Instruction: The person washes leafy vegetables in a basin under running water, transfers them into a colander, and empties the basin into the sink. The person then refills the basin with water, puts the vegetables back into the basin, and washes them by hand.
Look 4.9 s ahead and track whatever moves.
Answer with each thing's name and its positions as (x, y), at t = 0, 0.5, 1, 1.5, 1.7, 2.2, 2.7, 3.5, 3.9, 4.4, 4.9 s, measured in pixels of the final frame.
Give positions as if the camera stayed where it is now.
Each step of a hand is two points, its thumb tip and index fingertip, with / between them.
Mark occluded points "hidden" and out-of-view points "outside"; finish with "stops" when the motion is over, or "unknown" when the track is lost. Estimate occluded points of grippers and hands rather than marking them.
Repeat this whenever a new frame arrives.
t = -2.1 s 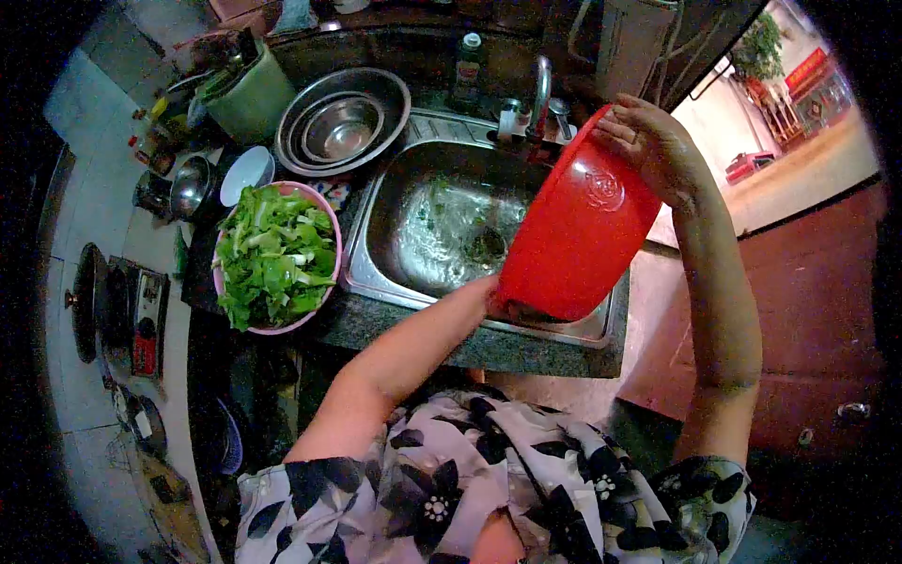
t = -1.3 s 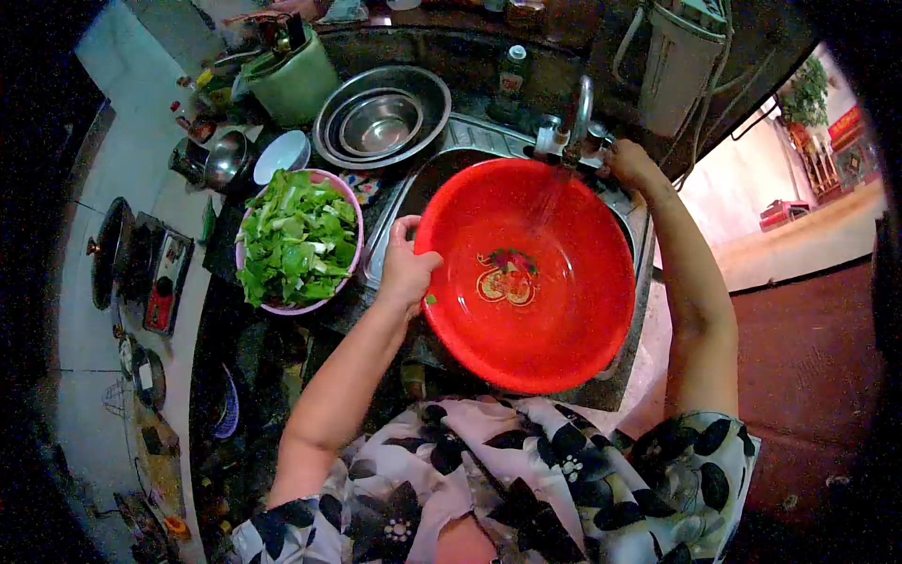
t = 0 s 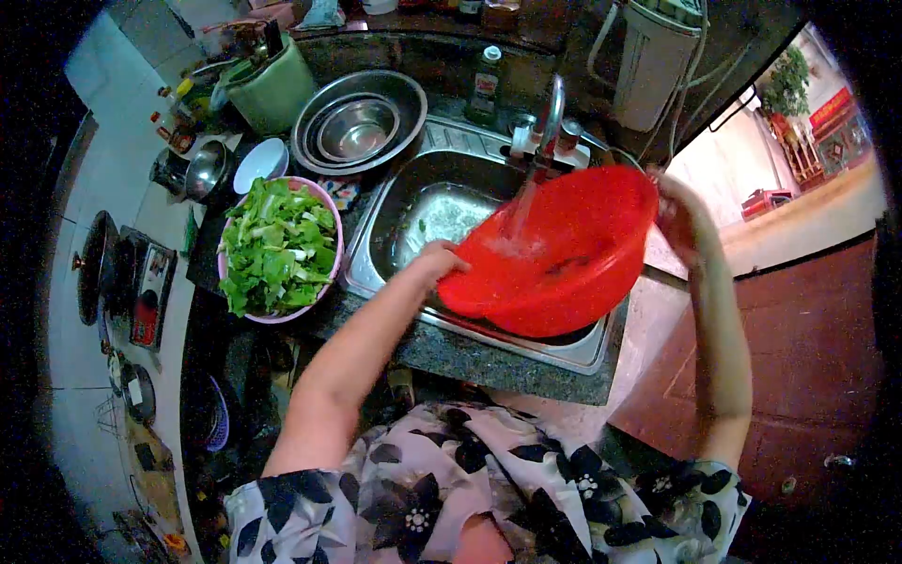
red plastic basin: (550, 251) (531, 261) stops
pink plastic colander: (282, 251) (282, 251) (282, 251) (272, 247) (300, 232) (526, 304) (571, 255) (484, 300) (410, 213) (525, 245) (529, 244)
pile of leafy greens: (278, 247) (278, 247) (278, 247) (271, 243) (299, 223) (539, 264) (527, 265) stops
steel bowl: hidden hidden hidden hidden hidden (300, 259) (300, 259) (300, 259) (301, 259) (315, 224) (394, 231)
single green leaf: hidden hidden hidden hidden hidden hidden hidden (473, 311) (375, 210) (498, 226) (507, 221)
left hand: (469, 267)/(465, 254) (455, 251)/(446, 228) (256, 260)/(251, 244) (188, 265)/(217, 243) (175, 235)/(223, 202) (474, 330)/(457, 248) (528, 286)/(528, 286) (369, 336)/(388, 264) (275, 283)/(264, 281) (289, 257)/(281, 236) (349, 247)/(333, 215)
right hand: (664, 178)/(644, 167) (612, 256)/(619, 232) (410, 258)/(406, 238) (330, 235)/(327, 225) (389, 236)/(386, 218) (603, 303)/(585, 318) (653, 256)/(638, 268) (629, 323)/(600, 280) (451, 284)/(465, 241) (570, 328)/(590, 284) (578, 322)/(603, 276)

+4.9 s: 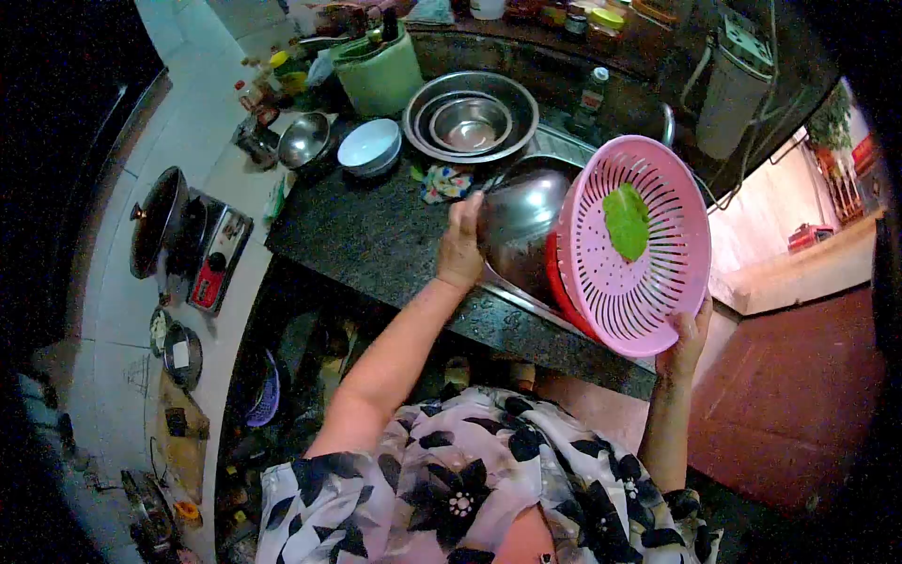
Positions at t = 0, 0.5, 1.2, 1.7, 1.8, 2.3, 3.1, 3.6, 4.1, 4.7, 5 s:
pink plastic colander: (634, 245) (390, 222) (367, 253) (350, 244) (364, 237) (385, 226) stops
pile of leafy greens: (618, 266) (618, 266) (618, 266) (618, 266) (618, 266) (618, 266) (618, 266) (618, 266) (618, 266) (615, 283) (615, 285)
single green leaf: (626, 221) (395, 218) (368, 246) (356, 235) (362, 226) (551, 210) hidden hidden hidden hidden hidden
left hand: (479, 228)/(479, 194) (371, 263)/(382, 258) (346, 301)/(344, 285) (313, 280)/(312, 274) (330, 281)/(321, 267) (336, 262)/(338, 256) (530, 268)/(530, 251) (533, 263)/(527, 256) (533, 266)/(525, 257) stops
right hand: (678, 311)/(696, 276) (452, 223)/(462, 207) (414, 178)/(416, 169) (371, 225)/(364, 213) (375, 233)/(368, 223) (556, 228)/(557, 212) (668, 269)/(665, 260) (647, 335)/(649, 333) (640, 268)/(632, 239) (605, 277)/(606, 262) (606, 288)/(605, 276)

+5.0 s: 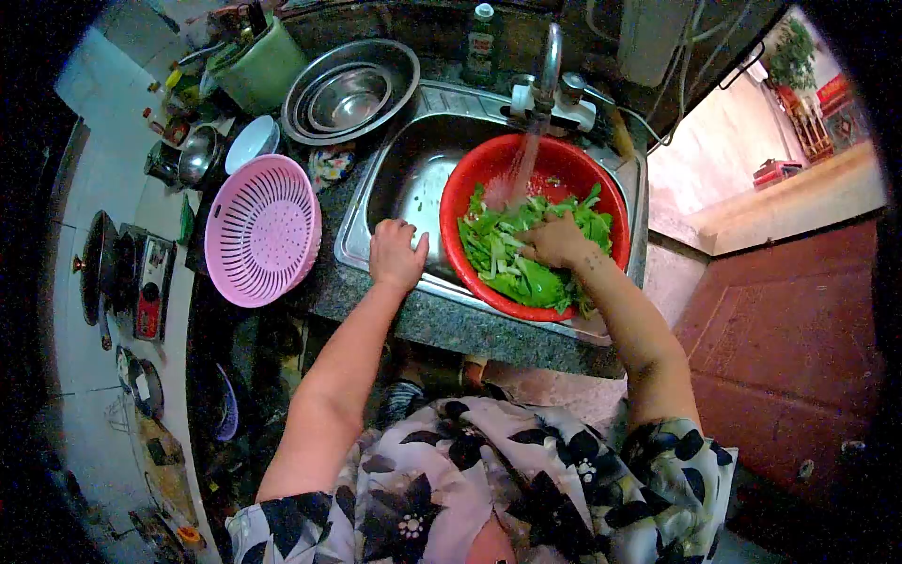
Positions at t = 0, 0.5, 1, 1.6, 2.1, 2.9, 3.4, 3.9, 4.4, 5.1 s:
right hand: (521, 253)/(522, 238) (524, 234)/(521, 219) (575, 284)/(588, 257) (563, 230)/(549, 207) (526, 221)/(536, 210) (528, 223)/(534, 218) (527, 223)/(537, 219) (525, 223)/(535, 217) (527, 224)/(535, 215) (514, 233)/(515, 212)

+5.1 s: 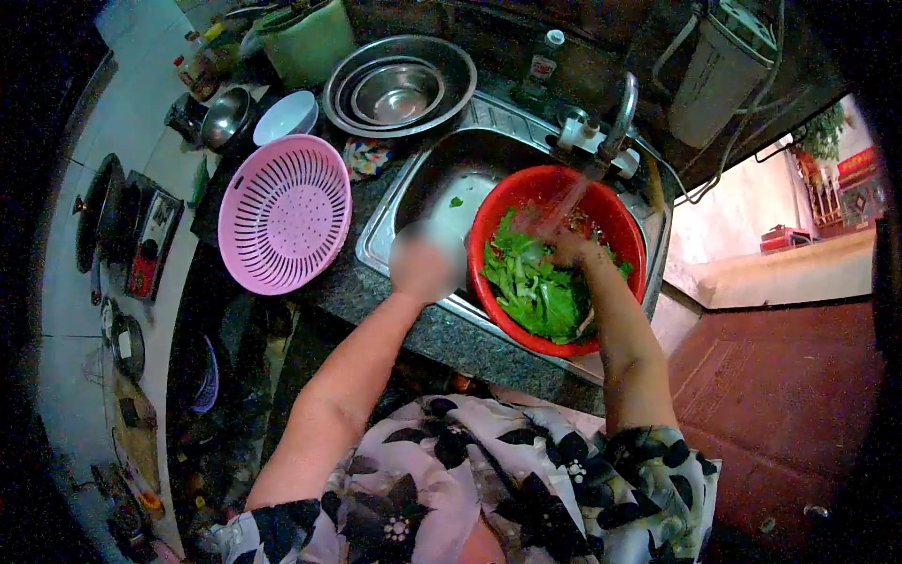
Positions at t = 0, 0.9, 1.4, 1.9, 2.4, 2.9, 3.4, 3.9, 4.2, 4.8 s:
pile of leafy greens: (544, 279) (552, 275) (546, 283) (558, 271) (561, 261) (558, 265) (564, 264) (564, 266) (564, 261) (567, 270)
left hand: (448, 256)/(440, 254) (440, 260)/(431, 259) (444, 258)/(443, 250) (536, 253)/(535, 218) (531, 232)/(534, 221) (521, 244)/(527, 237) (518, 264)/(526, 253) (534, 298)/(530, 289) (533, 293)/(537, 280) (690, 356)/(693, 363)
right hand: (536, 262)/(539, 240) (568, 209)/(575, 191) (538, 261)/(527, 233) (549, 264)/(552, 231) (566, 247)/(571, 214) (568, 250)/(558, 225) (569, 243)/(565, 229) (543, 241)/(556, 208) (541, 259)/(544, 230) (566, 262)/(563, 240)

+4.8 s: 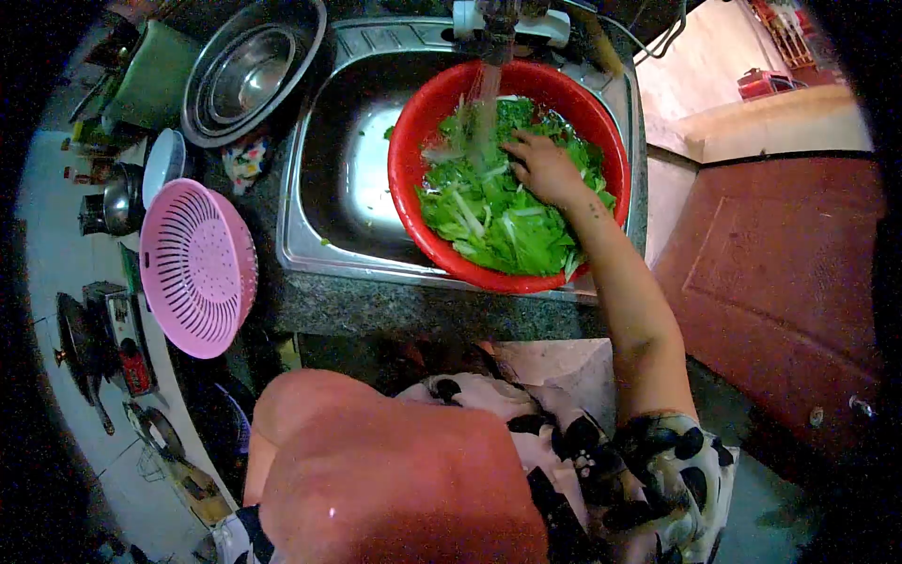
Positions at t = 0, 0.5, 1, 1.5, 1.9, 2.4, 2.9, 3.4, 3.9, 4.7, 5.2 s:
pile of leafy greens: (510, 197) (511, 189) (509, 187) (512, 192) (512, 192) (512, 192) (511, 186) (509, 179) (526, 181) (519, 202) (520, 206)
left hand: outside outside outside (456, 193)/(452, 193) (435, 121)/(445, 114) (410, 123)/(419, 115) (459, 201)/(468, 190) (441, 184)/(460, 164) (458, 142)/(434, 110) (467, 168)/(472, 160) (463, 168)/(469, 151)
right hand: (519, 171)/(507, 146) (518, 168)/(506, 143) (517, 168)/(506, 144) (509, 114)/(502, 112) (496, 99)/(483, 95) (464, 130)/(469, 107) (507, 166)/(491, 137) (560, 238)/(580, 237) (534, 116)/(531, 82) (503, 159)/(474, 133) (523, 154)/(495, 140)

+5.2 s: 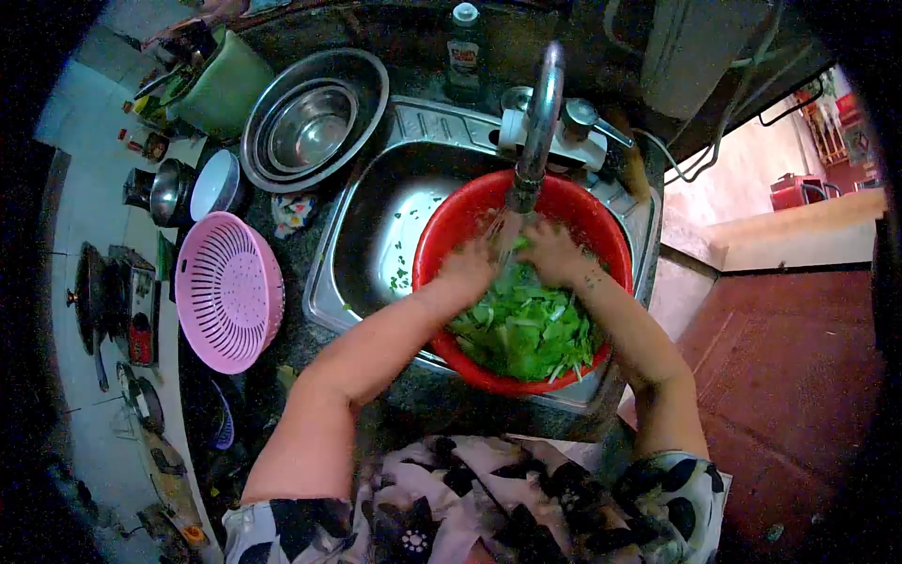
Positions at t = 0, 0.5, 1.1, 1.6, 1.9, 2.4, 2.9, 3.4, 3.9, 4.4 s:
pile of leafy greens: (524, 313) (528, 315) (516, 317) (516, 317) (516, 317) (516, 317) (534, 312) (526, 302) (525, 299) (527, 290)
handful of leafy greens: hidden (529, 240) (595, 215) (252, 193) (226, 292) (234, 296) stops
left hand: (482, 268)/(492, 252) (517, 221)/(518, 220) (491, 269)/(500, 261) (402, 336)/(412, 332) (372, 334)/(387, 308) (433, 315)/(439, 308) (486, 306)/(487, 298) (487, 274)/(466, 257) (492, 269)/(476, 238) (489, 349)/(491, 337)
right hand: (539, 264)/(517, 246) (517, 276)/(519, 210) (594, 257)/(603, 216) (150, 323)/(83, 306) (196, 334)/(167, 304) (585, 369)/(583, 355) (612, 364)/(614, 348) (490, 291)/(492, 249) (518, 255)/(517, 213) (516, 295)/(497, 265)

